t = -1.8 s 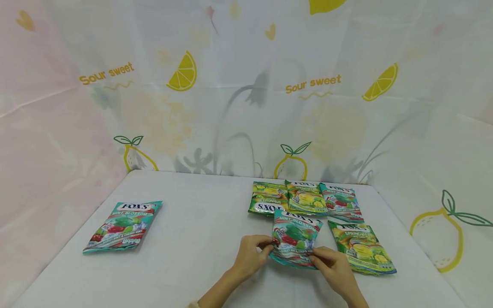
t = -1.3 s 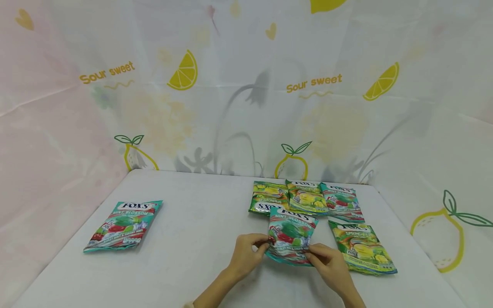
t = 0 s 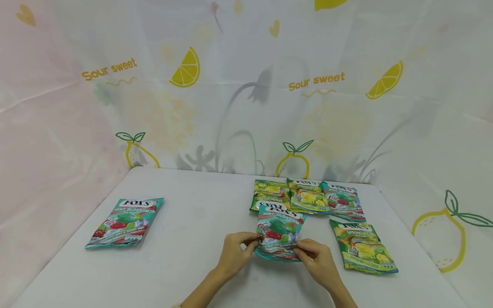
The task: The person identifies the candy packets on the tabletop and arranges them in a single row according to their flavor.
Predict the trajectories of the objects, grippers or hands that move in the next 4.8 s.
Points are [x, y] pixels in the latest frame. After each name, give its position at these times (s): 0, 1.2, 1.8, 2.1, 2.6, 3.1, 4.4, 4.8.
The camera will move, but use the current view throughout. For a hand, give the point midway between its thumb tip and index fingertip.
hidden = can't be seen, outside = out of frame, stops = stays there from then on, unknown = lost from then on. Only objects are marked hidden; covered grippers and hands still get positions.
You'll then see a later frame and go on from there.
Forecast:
teal Fox's mint candy packet: [279, 233] [266, 235] [261, 234] [257, 233] [252, 231] [246, 229] [231, 224] [225, 223]
left hand: [254, 242] [241, 243] [236, 243] [233, 242] [228, 240] [222, 238] [205, 233] [199, 232]
right hand: [289, 248] [275, 249] [268, 248] [266, 246] [260, 244] [255, 240] [238, 235] [232, 235]

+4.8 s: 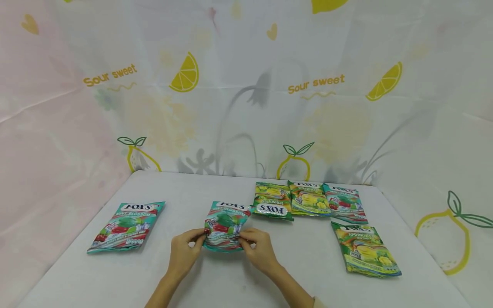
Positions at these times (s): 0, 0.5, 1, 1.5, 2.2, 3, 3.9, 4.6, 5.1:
teal Fox's mint candy packet: [226, 226] [220, 225] [215, 224] [209, 223] [198, 221] [187, 220] [178, 221] [173, 224] [172, 224]
left hand: [200, 235] [194, 234] [188, 232] [182, 232] [170, 230] [160, 229] [150, 230] [145, 232] [144, 232]
right hand: [233, 238] [227, 237] [222, 235] [216, 234] [205, 231] [195, 230] [186, 230] [181, 230] [180, 230]

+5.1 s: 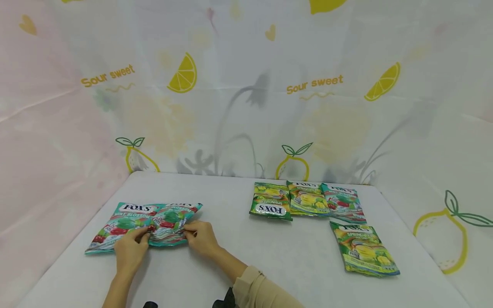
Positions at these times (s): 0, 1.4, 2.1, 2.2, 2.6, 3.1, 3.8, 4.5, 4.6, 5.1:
left hand: [142, 233] [134, 233] [142, 234] [142, 236] [144, 238] [145, 240] [145, 238] [143, 236] [144, 236] [160, 233]
right hand: [179, 231] [172, 235] [176, 249] [177, 249] [177, 251] [178, 248] [178, 249] [187, 250] [189, 250] [206, 251]

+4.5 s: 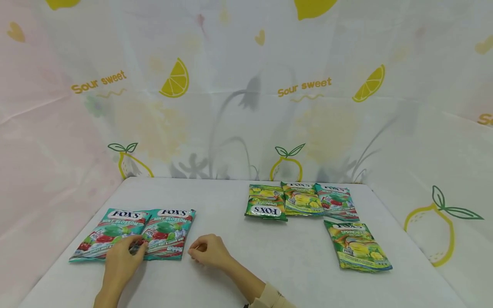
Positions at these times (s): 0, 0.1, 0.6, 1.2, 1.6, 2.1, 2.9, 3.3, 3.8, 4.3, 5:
left hand: [138, 242] [139, 242] [156, 239] [184, 239] [196, 244] [208, 250] [225, 246] [231, 246] [242, 244] [259, 240] [277, 237]
right hand: [184, 254] [186, 254] [203, 254] [222, 255] [232, 255] [244, 258] [271, 253] [279, 253] [289, 250] [299, 245] [310, 241]

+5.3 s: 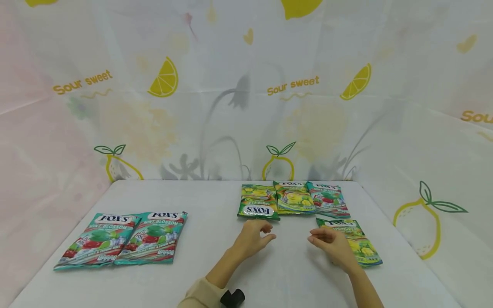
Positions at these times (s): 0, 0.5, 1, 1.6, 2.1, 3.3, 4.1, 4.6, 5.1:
teal Fox's mint candy packet: [327, 198] [327, 198] [327, 198] [327, 198] [327, 198] [327, 198] [327, 198] [330, 197] [340, 202]
left hand: [270, 234] [283, 229] [286, 225] [292, 219] [296, 215] [314, 214] [319, 228] [319, 226] [320, 221]
right hand: [306, 236] [311, 230] [317, 225] [321, 216] [326, 211] [339, 207] [345, 213] [348, 209] [356, 207]

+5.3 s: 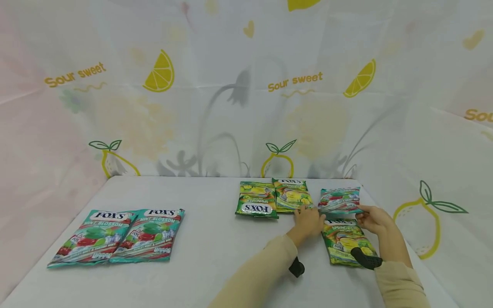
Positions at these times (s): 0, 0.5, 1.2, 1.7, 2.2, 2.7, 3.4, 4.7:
teal Fox's mint candy packet: [340, 202] [337, 209] [335, 213] [334, 212] [334, 213] [331, 216] [323, 223] [306, 237]
right hand: [356, 205] [349, 214] [350, 219] [348, 221] [348, 224] [346, 227] [337, 236] [319, 251]

